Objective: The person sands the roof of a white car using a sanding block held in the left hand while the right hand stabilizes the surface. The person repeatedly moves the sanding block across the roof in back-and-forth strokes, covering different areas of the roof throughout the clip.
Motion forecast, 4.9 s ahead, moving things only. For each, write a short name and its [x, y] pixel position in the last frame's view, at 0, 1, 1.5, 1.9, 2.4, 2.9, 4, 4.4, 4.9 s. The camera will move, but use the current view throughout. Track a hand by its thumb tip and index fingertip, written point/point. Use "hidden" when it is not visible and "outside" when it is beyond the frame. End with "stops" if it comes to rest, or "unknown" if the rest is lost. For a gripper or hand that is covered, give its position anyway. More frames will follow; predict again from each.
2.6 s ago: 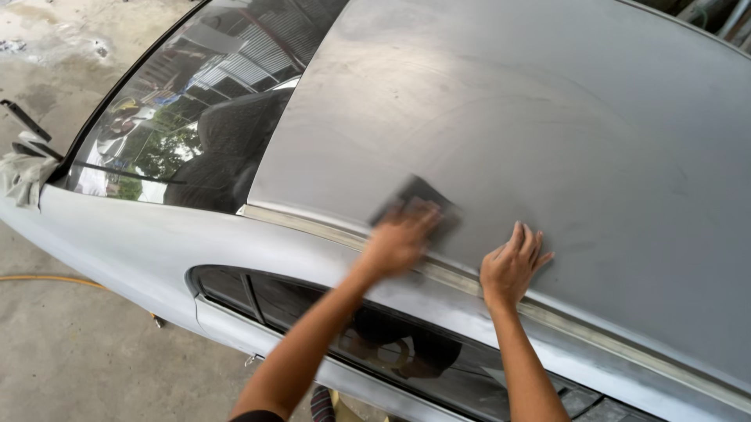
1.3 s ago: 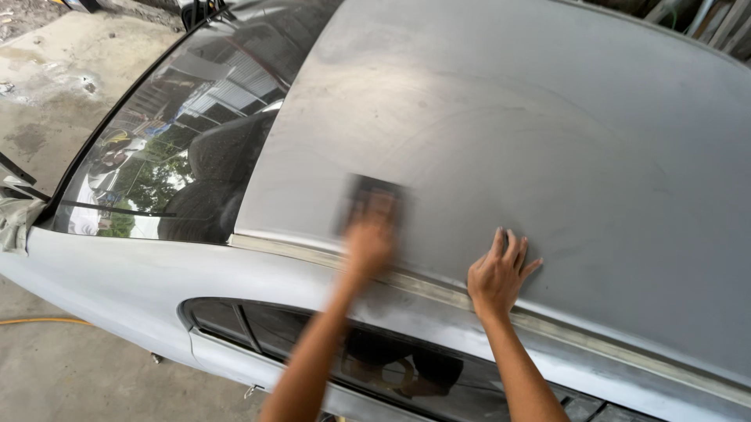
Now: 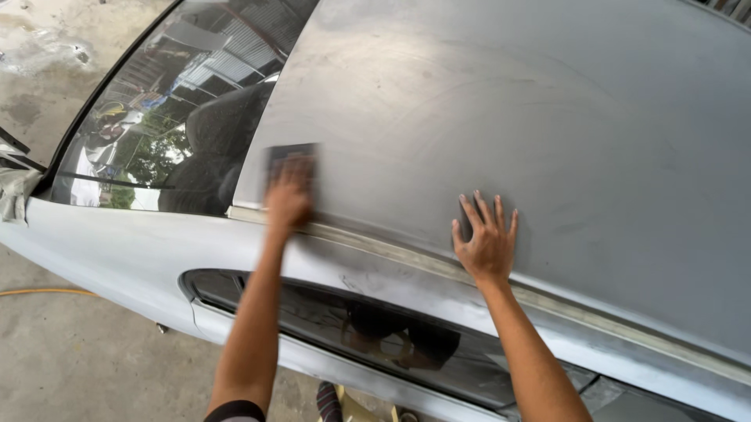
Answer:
dark square sanding pad: [291, 175] [390, 190] [446, 179] [426, 172] [376, 193] [419, 251] [462, 255] [441, 222] [461, 223]
small black sanding block: [466, 223] [481, 227] [488, 229] [493, 234] [535, 272] [582, 315] [582, 334] [589, 328] [611, 329]
left hand: [313, 182]/[315, 150] [406, 209]/[417, 183] [458, 196]/[467, 171] [446, 181]/[450, 152] [406, 196]/[399, 161] [455, 256]/[439, 222] [495, 254]/[485, 221] [480, 213]/[469, 182] [502, 218]/[497, 185]
right hand: [457, 223]/[465, 198] [485, 224]/[488, 202] [490, 220]/[495, 198] [496, 223]/[506, 198] [499, 227]/[512, 207] [576, 316]/[580, 287] [587, 328]/[589, 307] [592, 322]/[595, 304] [613, 321]/[626, 299]

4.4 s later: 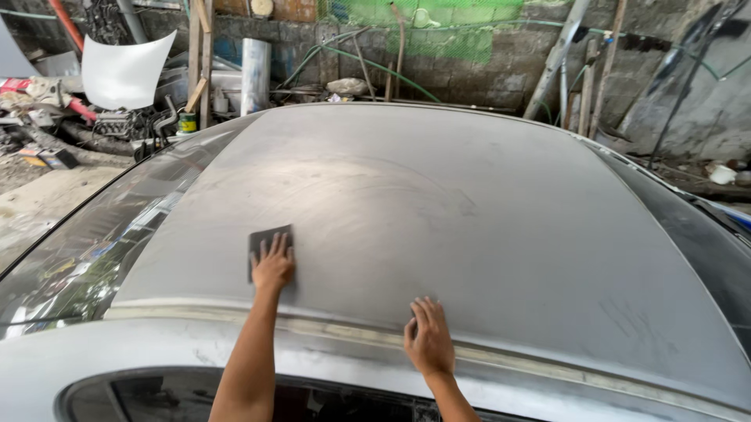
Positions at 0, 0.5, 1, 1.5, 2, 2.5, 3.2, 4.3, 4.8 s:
dark square sanding pad: [271, 253] [287, 251] [292, 258] [318, 257] [347, 256] [375, 247] [295, 261] hidden hidden
small black sanding block: [415, 326] [426, 319] [432, 317] [435, 317] [437, 320] [440, 320] [439, 308] [486, 339] [482, 331]
left hand: [300, 241]/[293, 221] [317, 241]/[314, 220] [314, 249]/[310, 226] [337, 262]/[341, 235] [362, 257]/[365, 238] [393, 252]/[394, 232] [319, 256]/[311, 230] unknown
right hand: [414, 318]/[416, 304] [425, 311]/[430, 290] [431, 307]/[438, 286] [435, 307]/[440, 286] [436, 310]/[445, 288] [440, 312]/[444, 294] [439, 302]/[445, 286] [484, 335]/[482, 331] [483, 333]/[475, 315]

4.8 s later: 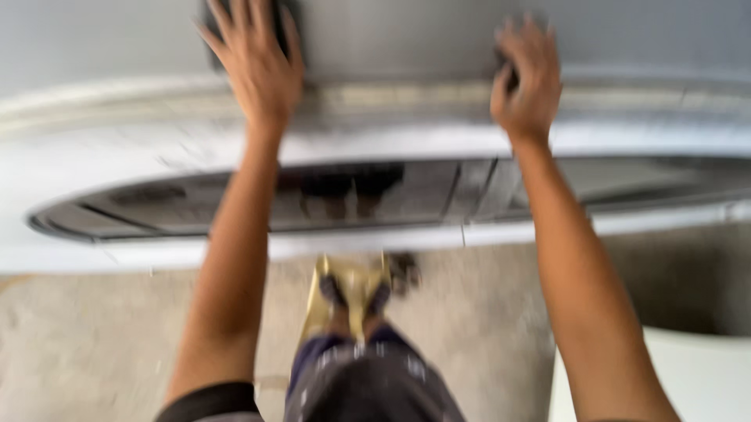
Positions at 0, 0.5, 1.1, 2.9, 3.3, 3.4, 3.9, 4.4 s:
dark square sanding pad: hidden outside outside hidden hidden hidden outside [341, 22]
beige plastic chair: [347, 298] hidden hidden [337, 385] [326, 371] [321, 368] hidden hidden
right hand: [509, 73]/[502, 46] [510, 55]/[500, 24] [490, 33]/outside unknown

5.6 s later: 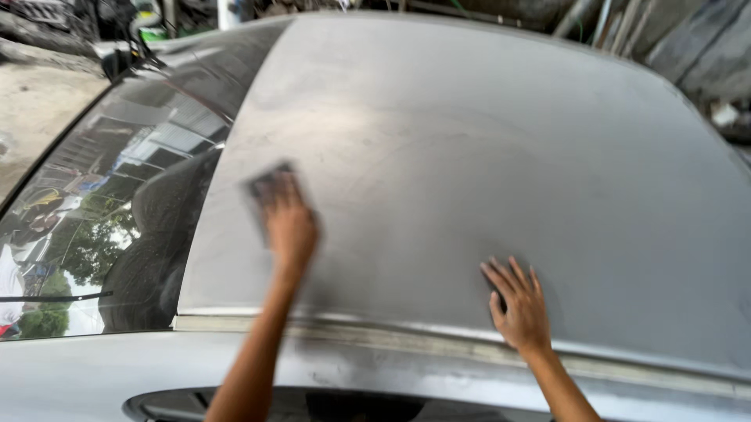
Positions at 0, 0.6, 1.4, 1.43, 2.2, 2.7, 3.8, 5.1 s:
dark square sanding pad: [276, 199] [255, 217] [358, 252] [328, 244] [235, 253] [218, 257] [258, 245] [426, 240]
small black sanding block: [498, 293] [506, 295] [503, 288] [502, 288] [490, 280] [491, 280] [494, 285] [497, 285]
left hand: [312, 218]/[301, 183] [289, 230]/[267, 201] [351, 283]/[368, 247] [330, 271]/[347, 236] [279, 243]/[263, 217] [265, 244]/[246, 221] [291, 250]/[287, 222] [403, 260]/[424, 231]
right hand: [493, 292]/[485, 265] [504, 294]/[496, 263] [499, 288]/[493, 257] [499, 288]/[493, 257] [487, 278]/[483, 255] [488, 277]/[484, 256] [493, 283]/[489, 263] [496, 280]/[492, 261]

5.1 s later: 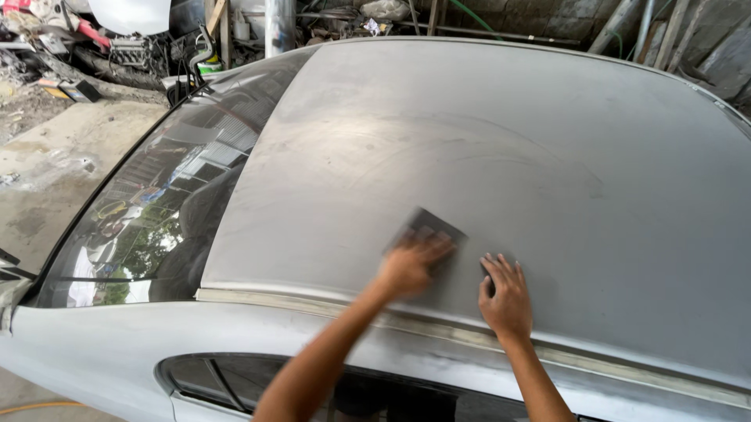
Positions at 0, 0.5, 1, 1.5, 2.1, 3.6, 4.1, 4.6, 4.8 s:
dark square sanding pad: [426, 241] [437, 238] [433, 228] [387, 227] [393, 264] [402, 264] [440, 276] [450, 265] [545, 265]
small black sanding block: [489, 282] [491, 282] [491, 285] [491, 283] [497, 274] [352, 270] [349, 277] [375, 273] [369, 267]
left hand: [404, 260]/[424, 233] [430, 262]/[448, 236] [422, 247]/[435, 222] [391, 251]/[402, 219] [383, 285]/[393, 255] [352, 266]/[350, 248] [352, 271]/[350, 247] [383, 267]/[386, 243] [373, 262]/[373, 238]
right hand: [488, 277]/[484, 259] [490, 278]/[487, 259] [491, 280]/[487, 262] [492, 279]/[488, 259] [497, 272]/[494, 254] [394, 286]/[381, 263] [430, 297]/[431, 271] [439, 286]/[445, 259] [520, 279]/[531, 259]

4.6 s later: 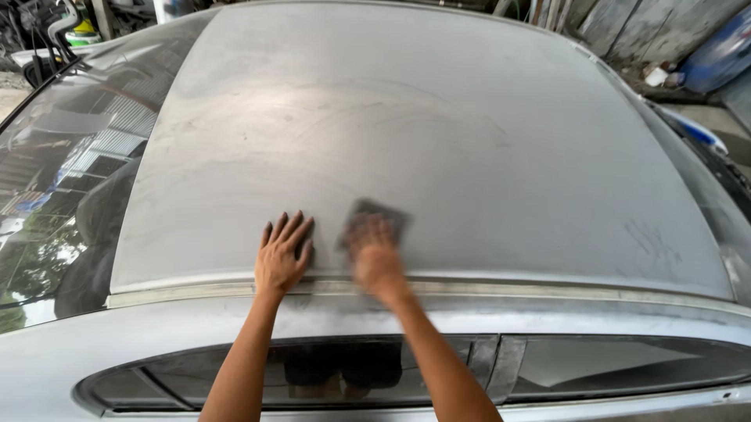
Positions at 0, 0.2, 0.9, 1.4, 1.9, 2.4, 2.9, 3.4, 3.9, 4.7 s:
dark square sanding pad: [375, 229] [460, 216] [542, 240] [501, 215] [517, 226] [510, 217] [515, 204] [449, 178] [447, 168] [392, 159]
left hand: [309, 240]/[309, 215] [298, 236]/[295, 212] [287, 235]/[278, 211] [288, 235]/[281, 209] [288, 235]/[281, 210] [284, 237]/[279, 211] [281, 240]/[277, 213] [285, 246]/[286, 211] [290, 245]/[291, 216] [286, 249]/[291, 219]
right hand: [367, 250]/[371, 223] [439, 233]/[448, 213] [494, 218]/[514, 203] [469, 218]/[478, 201] [468, 226]/[480, 206] [465, 215]/[479, 197] [475, 200]/[485, 187] [424, 188]/[432, 172] [424, 186]/[433, 168] [371, 186]/[376, 165]

